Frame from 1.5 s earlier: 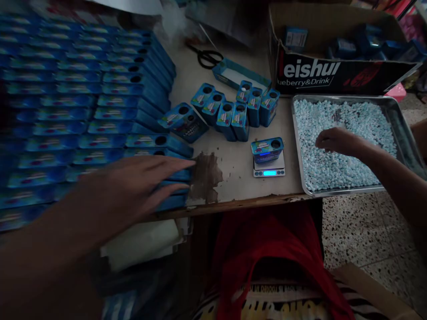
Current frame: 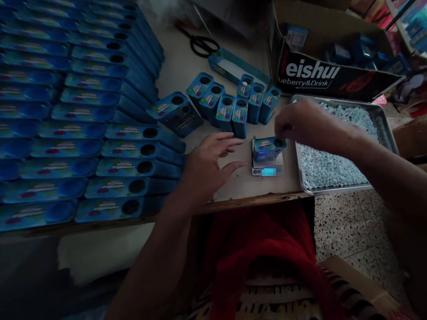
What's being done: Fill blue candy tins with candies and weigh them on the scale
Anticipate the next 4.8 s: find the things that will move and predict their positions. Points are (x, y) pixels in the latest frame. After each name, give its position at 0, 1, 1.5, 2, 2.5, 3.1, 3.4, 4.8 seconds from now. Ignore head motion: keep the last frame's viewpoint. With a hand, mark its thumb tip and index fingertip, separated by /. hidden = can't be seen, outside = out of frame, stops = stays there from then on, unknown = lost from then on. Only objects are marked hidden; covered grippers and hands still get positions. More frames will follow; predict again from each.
left hand: (243, 161)/(243, 144) (242, 161)/(243, 151) (236, 163)/(240, 153) (245, 161)/(247, 152) (245, 157)/(245, 148) (239, 159)/(241, 148) (235, 160)/(238, 148) (267, 154)/(268, 129)
right hand: (285, 127)/(279, 134) (293, 144)/(298, 141) (272, 141)/(268, 145) (280, 141)/(284, 138) (315, 164)/(313, 160) (283, 146)/(284, 140) (277, 147)/(273, 141) (282, 140)/(288, 145)

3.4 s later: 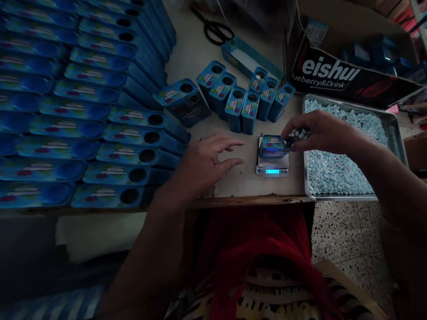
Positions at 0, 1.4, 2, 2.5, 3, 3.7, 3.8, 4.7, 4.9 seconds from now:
blue candy tin: (274, 146) (278, 146) (269, 139) outside (120, 23) (154, 105) stops
blue candy tin: (183, 102) (183, 102) (183, 102) (178, 102) (197, 103) (275, 146) stops
left hand: (241, 158)/(245, 145) (274, 155)/(278, 128) (270, 144)/(272, 126) outside (137, 23)/outside (163, 126)/(175, 110) (161, 132)/(179, 117) (238, 168)/(244, 160) (240, 163)/(241, 152)
right hand: (287, 149)/(282, 142) (293, 142)/(298, 147) (292, 105)/(289, 127) (184, 104)/(185, 97) (218, 104)/(223, 106) (303, 134)/(299, 133) (305, 129)/(301, 129) unknown

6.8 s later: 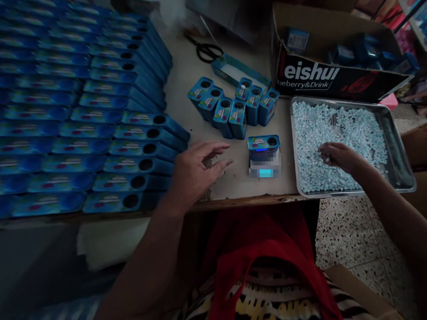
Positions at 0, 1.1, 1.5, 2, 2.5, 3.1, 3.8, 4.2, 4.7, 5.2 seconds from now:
blue candy tin: (264, 147) (264, 147) (264, 147) (264, 147) (264, 147) (207, 81) (160, 108) (155, 109) stops
blue candy tin: (238, 119) (238, 119) (238, 119) (238, 119) (238, 119) (238, 119) (240, 123) (266, 150) stops
left hand: (233, 159)/(232, 148) (226, 163)/(226, 149) (226, 164)/(227, 150) (227, 162)/(228, 152) (229, 158)/(228, 147) (216, 95)/(204, 61) (168, 108)/(182, 98) (175, 121)/(181, 103) (217, 170)/(241, 157) (231, 160)/(237, 146)
right hand: (316, 150)/(320, 154) (272, 138)/(264, 140) (268, 140)/(261, 141) (315, 166)/(309, 156) (318, 147)/(321, 148) (302, 116)/(298, 118) (254, 119)/(255, 123) (281, 148)/(280, 149) (324, 173)/(318, 165) (319, 146)/(322, 145)

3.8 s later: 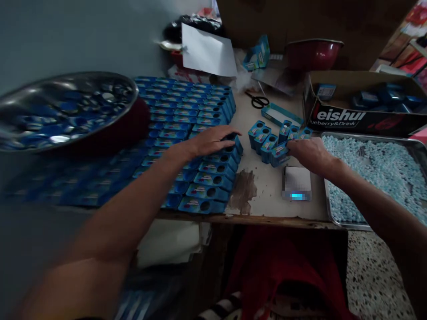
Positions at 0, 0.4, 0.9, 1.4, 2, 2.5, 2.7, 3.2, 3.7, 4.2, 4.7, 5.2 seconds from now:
blue candy tin: (281, 153) (300, 175) stops
left hand: (235, 142)/(242, 135) (236, 150)/(239, 137) (262, 189)/(283, 180) (271, 182)/(277, 171) (268, 187)/(272, 177) (267, 190)/(270, 186) (264, 197)/(266, 197) (270, 204)/(272, 199) (276, 198)/(279, 196) (279, 186)/(280, 175) (283, 186)/(281, 167) (286, 183)/(286, 167)
right hand: (292, 151)/(291, 153) (313, 175)/(311, 175) (354, 202)/(346, 193) (347, 175)/(350, 174) (318, 165)/(312, 167) (321, 157)/(314, 157) (343, 175)/(339, 163) (337, 182)/(337, 177) (340, 184)/(338, 181) (342, 182)/(349, 181) (337, 167)/(342, 167) (333, 158)/(332, 162)

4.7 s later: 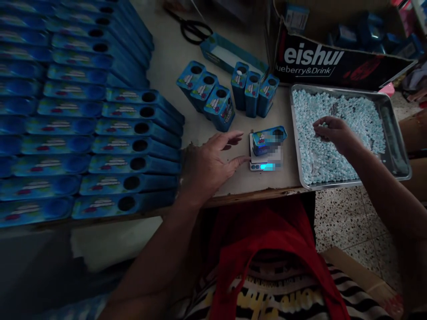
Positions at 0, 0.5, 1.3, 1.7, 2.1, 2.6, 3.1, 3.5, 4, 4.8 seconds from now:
blue candy tin: (269, 140) (269, 140) (269, 140) (268, 139) (269, 139) (270, 139) (253, 106) (146, 61) (143, 69) (139, 82)
blue candy tin: (220, 108) (220, 108) (220, 108) (220, 108) (220, 108) (220, 108) (220, 108) (220, 108) (222, 99) (270, 143)
left hand: (248, 158)/(242, 134) (251, 154)/(247, 134) (241, 150)/(239, 134) (263, 138)/(264, 130) (269, 134)/(271, 134) (281, 131)/(282, 130) (245, 111)/(251, 84) (144, 60)/(141, 36) (229, 112)/(223, 101) (249, 149)/(252, 126)
right hand: (310, 129)/(316, 129) (305, 117)/(305, 123) (316, 104)/(314, 117) (323, 132)/(324, 131) (322, 135)/(318, 132) (306, 127)/(302, 127) (312, 122)/(314, 119) (299, 125)/(297, 123) (301, 128)/(298, 126) (301, 144)/(302, 141)

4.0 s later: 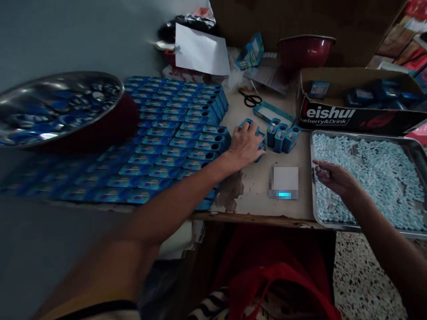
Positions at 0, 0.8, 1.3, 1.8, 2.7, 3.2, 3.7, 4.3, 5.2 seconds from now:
blue candy tin: (259, 141) (288, 175) (288, 175) (288, 175) (288, 175) (288, 175) (288, 175) (293, 176) (230, 111)
left hand: (261, 150)/(259, 143) (271, 178)/(276, 161) (250, 171)/(250, 162) (253, 172)/(252, 163) (258, 179)/(258, 167) (271, 171)/(274, 169) (266, 153)/(267, 154) (295, 165)/(294, 169) (234, 111)/(234, 102)
right hand: (317, 165)/(315, 163) (314, 179)/(315, 176) (301, 171)/(300, 170) (301, 171)/(298, 171) (301, 173)/(291, 171) (330, 172)/(331, 166) (331, 191)/(330, 188) (346, 166)/(351, 177) unknown

